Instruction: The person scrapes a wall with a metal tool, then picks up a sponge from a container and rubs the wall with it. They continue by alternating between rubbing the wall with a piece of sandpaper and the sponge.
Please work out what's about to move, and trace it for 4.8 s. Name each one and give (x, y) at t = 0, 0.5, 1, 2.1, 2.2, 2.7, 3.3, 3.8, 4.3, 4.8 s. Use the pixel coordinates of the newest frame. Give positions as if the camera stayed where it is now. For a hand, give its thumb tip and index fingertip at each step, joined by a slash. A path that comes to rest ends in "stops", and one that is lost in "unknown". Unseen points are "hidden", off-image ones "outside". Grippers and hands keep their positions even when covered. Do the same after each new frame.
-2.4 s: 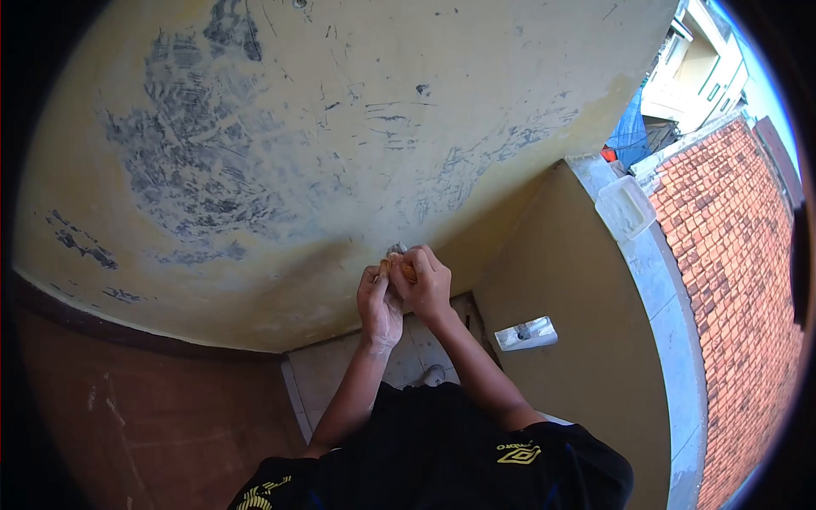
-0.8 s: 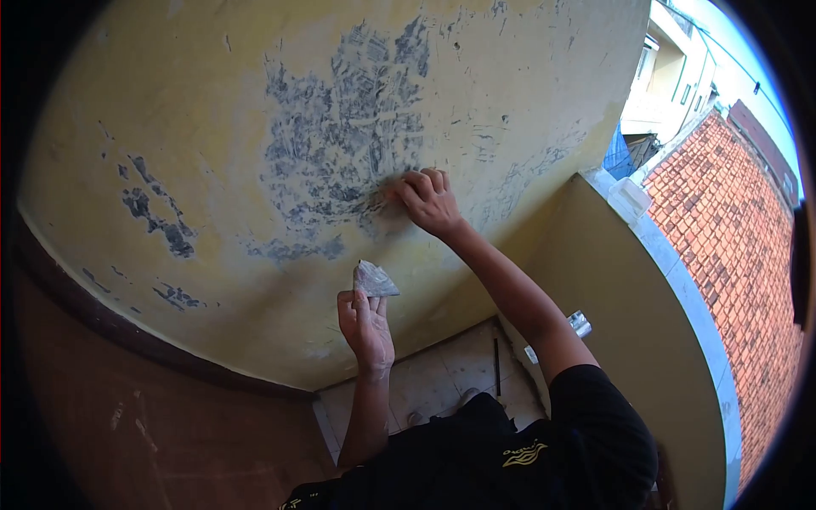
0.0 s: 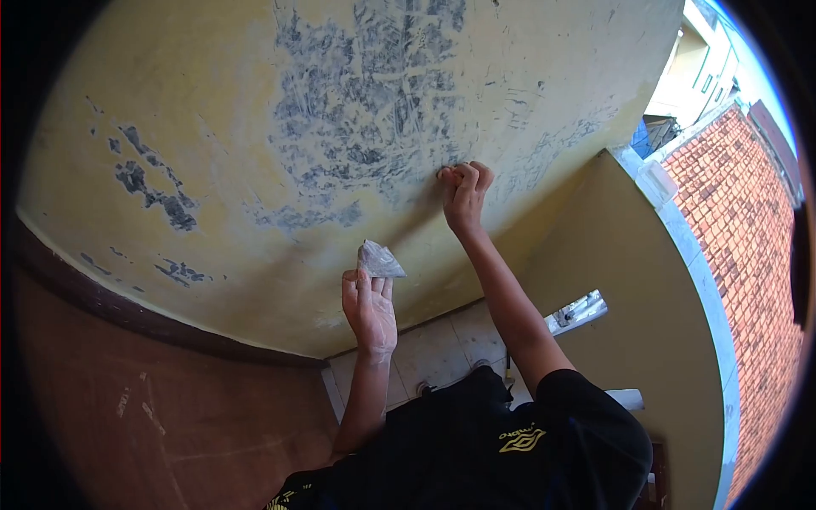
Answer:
folded grey sandpaper: (379, 261) (375, 260) (382, 281) (363, 296) (365, 297) (393, 283) (445, 193) (478, 177) (470, 213) (468, 231)
orange sponge: (447, 176) (448, 106) (461, 211) (416, 228) (417, 265) (487, 254) outside outside (479, 128) (471, 92)
left hand: (360, 272)/(364, 271) (356, 270)/(361, 268) (363, 292)/(368, 290) (349, 307)/(355, 301) (352, 307)/(357, 302) (380, 294)/(383, 286) (447, 217)/(446, 218) (478, 194)/(476, 193) (472, 230)/(471, 229) (462, 245)/(461, 244)
right hand: (444, 169)/(456, 166) (433, 107)/(448, 101) (456, 199)/(465, 206) (408, 226)/(419, 224) (414, 254)/(423, 255) (495, 241)/(492, 238) outside outside (496, 137)/(491, 133) (473, 117)/(473, 103)

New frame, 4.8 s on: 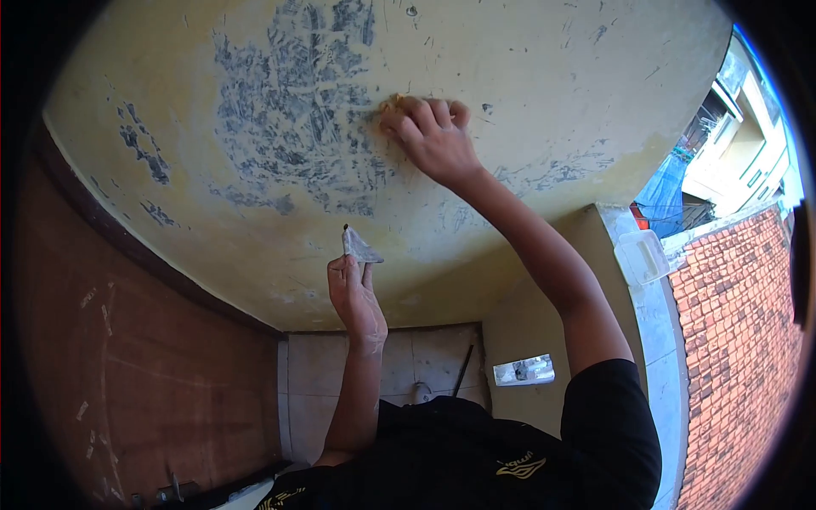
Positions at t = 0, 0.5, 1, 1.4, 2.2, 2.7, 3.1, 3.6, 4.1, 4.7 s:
folded grey sandpaper: (360, 247) (339, 280) (351, 255) (345, 259) (359, 280) (368, 292) (377, 296) (368, 310) (425, 310) (430, 319)
orange sponge: (395, 108) (403, 237) (409, 234) (414, 232) (423, 212) (415, 227) (413, 225) (459, 331) (566, 300) (638, 257)
left hand: (347, 259)/(350, 258) (325, 288)/(329, 283) (339, 264)/(344, 261) (329, 269)/(337, 263) (344, 289)/(350, 285) (353, 298)/(357, 295) (363, 301)/(368, 297) (353, 317)/(357, 314) (411, 310)/(414, 309) (416, 321)/(417, 321)
right hand: (395, 134)/(392, 120) (407, 253)/(399, 253) outside (422, 245)/(411, 242) (425, 228)/(410, 222) (419, 239)/(411, 235) (418, 238)/(407, 234) (456, 323)/(461, 318) (575, 305)/(585, 299) (638, 254)/(645, 250)

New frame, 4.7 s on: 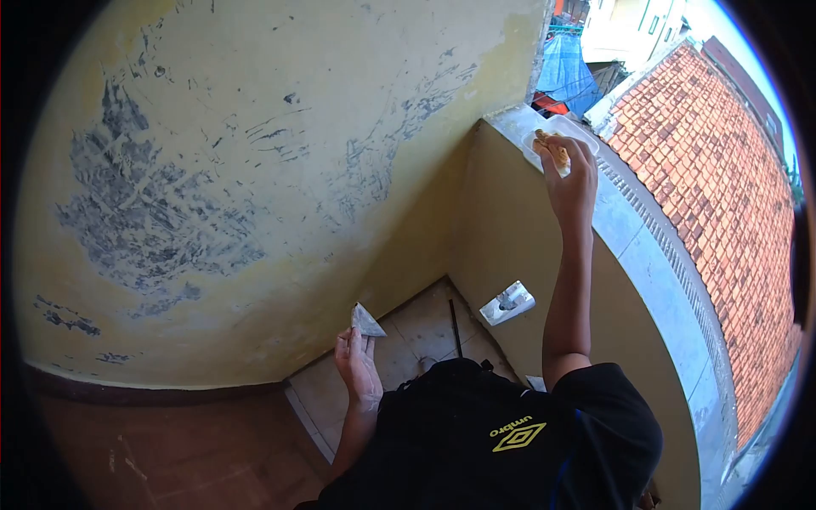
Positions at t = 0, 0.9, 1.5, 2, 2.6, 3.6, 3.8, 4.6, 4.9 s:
folded grey sandpaper: (366, 323) (322, 316) (302, 330) (305, 258) (273, 264) (287, 248) (291, 245) (278, 254) (280, 250)
left hand: (354, 332)/(356, 330) (298, 322)/(311, 309) (291, 320)/(294, 316) (261, 319)/(268, 306) (250, 317)/(255, 312) (254, 319)/(255, 313) (257, 319)/(258, 313) (252, 313)/(255, 305) (258, 325)/(259, 317)
right hand: (547, 150)/(554, 141) (347, 302)/(328, 315) (302, 345)/(300, 316) (292, 276)/(303, 259) (268, 274)/(275, 258) (270, 261)/(280, 246) (271, 258)/(282, 241) (263, 270)/(275, 253) (264, 265)/(272, 248)

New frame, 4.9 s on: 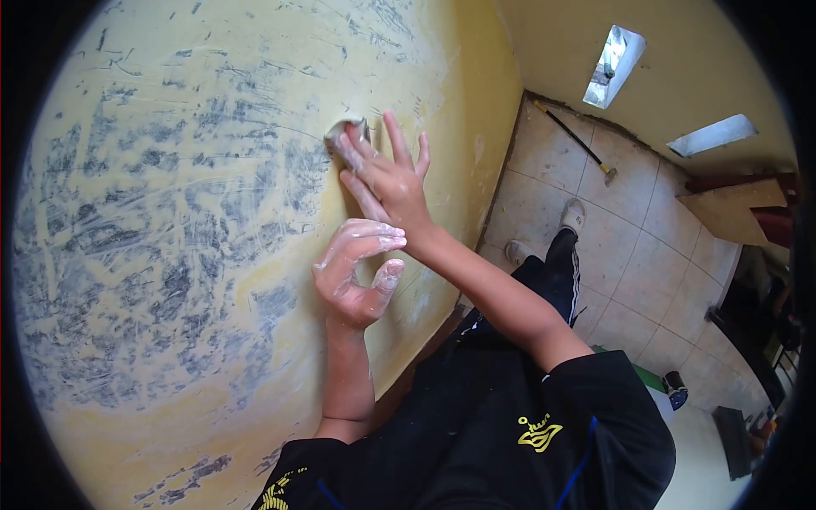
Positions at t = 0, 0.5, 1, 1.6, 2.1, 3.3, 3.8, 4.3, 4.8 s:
folded grey sandpaper: (345, 133) (364, 96) (362, 99) (328, 129) (336, 99) (344, 145) (326, 139) (346, 97) (363, 113)
left hand: (405, 254)/(395, 241) (407, 253)/(398, 243) (422, 245)/(413, 238) (411, 263)/(409, 244) (343, 320)/(384, 246) (402, 296)/(399, 257) (404, 284)/(397, 252) (359, 299)/(389, 268) (367, 299)/(383, 270)
right hand: (341, 174)/(332, 141) (352, 145)/(346, 111) (359, 137)/(355, 108) (329, 168)/(317, 139) (340, 150)/(330, 117) (357, 174)/(343, 142) (339, 166)/(323, 135) (348, 149)/(340, 112) (358, 163)/(345, 130)

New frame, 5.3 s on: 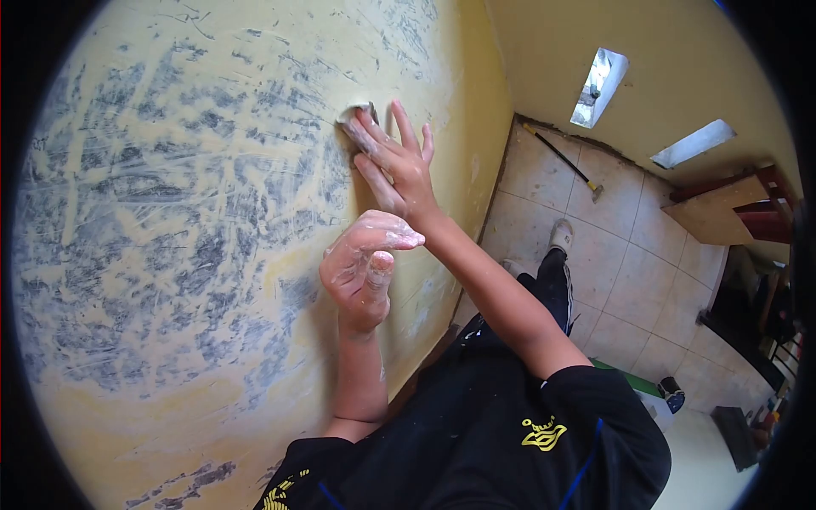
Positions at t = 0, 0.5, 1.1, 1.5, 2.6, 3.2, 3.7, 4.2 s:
folded grey sandpaper: (357, 120) (395, 115) (364, 131) (373, 89) (390, 95) (365, 102) (371, 120) (350, 131)
left hand: (391, 259)/(410, 245) (368, 242)/(390, 236) (363, 247)/(389, 240) (358, 270)/(389, 258) (365, 226)/(396, 229) (361, 237)/(396, 238) (361, 223)/(391, 231) (380, 246)/(400, 240)
right hand: (358, 160)/(347, 126) (391, 148)/(387, 119) (365, 159)/(354, 127) (369, 128)/(363, 93) (384, 136)/(375, 107) (371, 135)/(360, 106) (382, 147)/(366, 120) (367, 156)/(351, 128)

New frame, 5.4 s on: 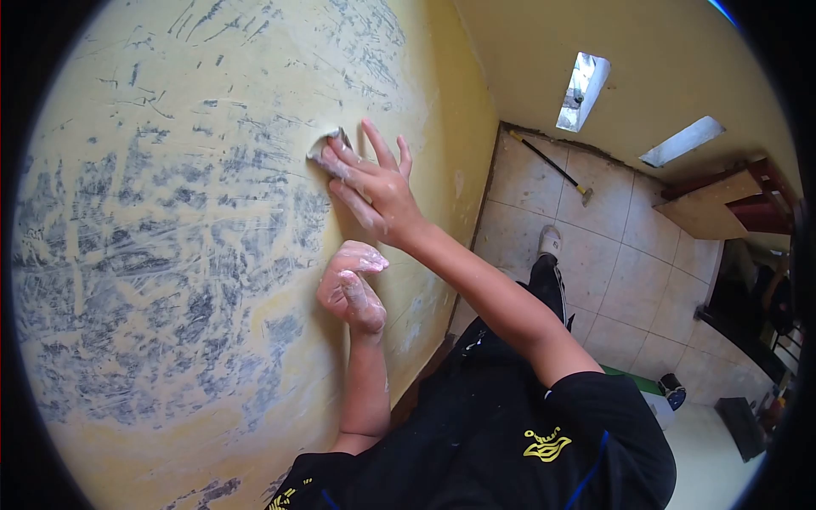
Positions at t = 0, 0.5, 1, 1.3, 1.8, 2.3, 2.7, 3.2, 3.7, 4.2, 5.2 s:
folded grey sandpaper: (328, 148) (341, 125) (353, 121) (357, 121) (354, 149) (321, 158) (349, 154) (327, 174) (321, 132) (346, 153) (322, 188)
left hand: (345, 272)/(373, 268) (342, 276)/(374, 268) (329, 293)/(365, 283) (333, 299)/(368, 288) (311, 312)/(357, 293) (308, 309)/(357, 289) (307, 325)/(361, 303) (355, 284)/(374, 283) (335, 266)/(359, 261) (327, 290)/(366, 278) (322, 331)/(361, 318)
right hand: (342, 183)/(331, 152) (339, 165)/(333, 133) (350, 163)/(340, 133) (358, 156)/(353, 124) (361, 178)/(348, 153) (328, 197)/(315, 166) (354, 184)/(345, 155) (340, 197)/(330, 167) (329, 172)/(316, 140) (348, 191)/(332, 166) (331, 221)/(312, 195)

